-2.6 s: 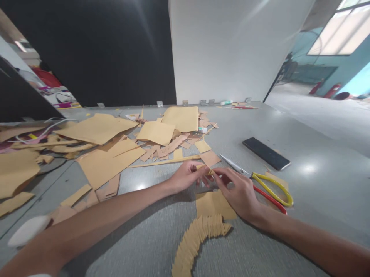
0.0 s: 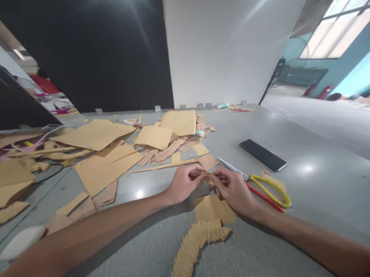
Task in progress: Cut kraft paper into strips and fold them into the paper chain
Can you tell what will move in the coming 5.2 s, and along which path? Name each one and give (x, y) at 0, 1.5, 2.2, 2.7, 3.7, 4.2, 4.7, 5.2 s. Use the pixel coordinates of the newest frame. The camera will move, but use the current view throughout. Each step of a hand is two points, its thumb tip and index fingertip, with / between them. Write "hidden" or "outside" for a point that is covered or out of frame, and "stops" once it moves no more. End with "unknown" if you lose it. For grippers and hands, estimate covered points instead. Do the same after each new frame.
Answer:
left hand: (210, 175)/(208, 175) (208, 181)/(209, 183) (208, 177)/(208, 176) (205, 182)/(201, 184) (211, 187)/(210, 188) (204, 180)/(202, 185) (208, 183)/(207, 187) (209, 186)/(210, 189)
right hand: (211, 177)/(211, 183) (210, 178)/(210, 185) (210, 179)/(208, 178) (215, 181)/(210, 183) (213, 182)/(213, 188) (212, 182)/(212, 188) stops

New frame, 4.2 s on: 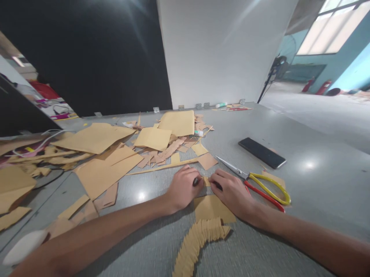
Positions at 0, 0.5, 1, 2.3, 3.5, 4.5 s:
left hand: (204, 180)/(201, 185) (207, 182)/(207, 187) (209, 185)/(210, 188) (203, 193)/(209, 190) (204, 193)/(207, 190) (203, 186)/(206, 185)
right hand: (211, 181)/(212, 188) (211, 181)/(211, 188) (211, 183)/(210, 190) (217, 186)/(212, 192) (219, 186)/(208, 186) (221, 189)/(212, 189)

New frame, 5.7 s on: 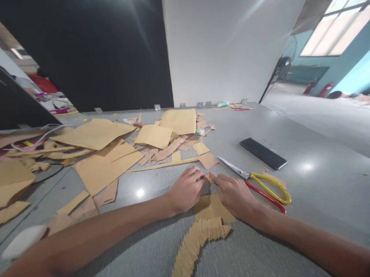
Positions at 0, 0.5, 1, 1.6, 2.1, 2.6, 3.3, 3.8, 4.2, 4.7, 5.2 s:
small folded kraft paper piece: (209, 178) (204, 176) (210, 180) (209, 186) (213, 188) (212, 189) (206, 182) (207, 182) (208, 179) (209, 175) (208, 180)
left hand: (202, 185)/(208, 183) (205, 179)/(209, 169) (206, 179)/(211, 179) (208, 185)/(210, 186) (210, 192)/(216, 190) (211, 190)/(215, 187) (209, 186)/(209, 185) (207, 187)/(209, 189) (206, 182)/(206, 183) (208, 172)/(208, 180) (212, 181)/(208, 192)
right hand: (222, 185)/(210, 176) (219, 183)/(205, 178) (210, 184)/(206, 181) (213, 190)/(218, 196) (220, 187)/(206, 180) (215, 187)/(207, 186) (214, 188)/(207, 185) (214, 188)/(209, 190) (212, 188)/(210, 187) (212, 183)/(212, 182) (212, 182)/(210, 180)

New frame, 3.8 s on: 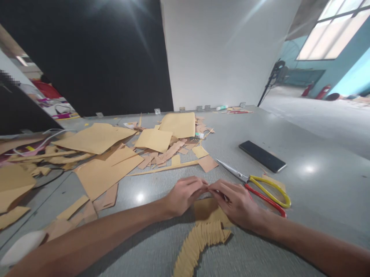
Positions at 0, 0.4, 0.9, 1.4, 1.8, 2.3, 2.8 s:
left hand: (206, 190)/(209, 193) (205, 186)/(205, 186) (207, 176)/(208, 184) (212, 185)/(207, 196) (209, 184)/(204, 196) (208, 182)/(202, 193) (207, 181)/(202, 192)
right hand: (213, 192)/(209, 194) (211, 192)/(210, 190) (212, 186)/(211, 186) (211, 185)/(210, 184) (212, 187)/(210, 191) (215, 181)/(214, 184) (215, 182)/(213, 184)

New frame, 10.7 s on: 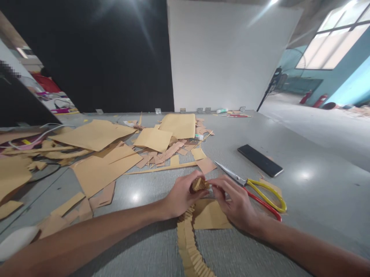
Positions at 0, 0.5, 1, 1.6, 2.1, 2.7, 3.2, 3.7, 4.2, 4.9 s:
left hand: (210, 192)/(205, 184) (210, 192)/(203, 187) (208, 195)/(205, 188) (207, 186)/(205, 177) (208, 189)/(204, 190) (206, 188)/(202, 184) (207, 186)/(198, 189) (206, 187)/(207, 185) (208, 192)/(200, 188) (209, 189)/(203, 183)
right hand: (216, 189)/(208, 184) (212, 193)/(201, 183) (210, 196)/(205, 201) (215, 190)/(207, 173) (215, 191)/(206, 181) (212, 196)/(199, 187) (212, 192)/(204, 182) (212, 193)/(202, 182) (211, 194)/(200, 187) (213, 194)/(200, 186)

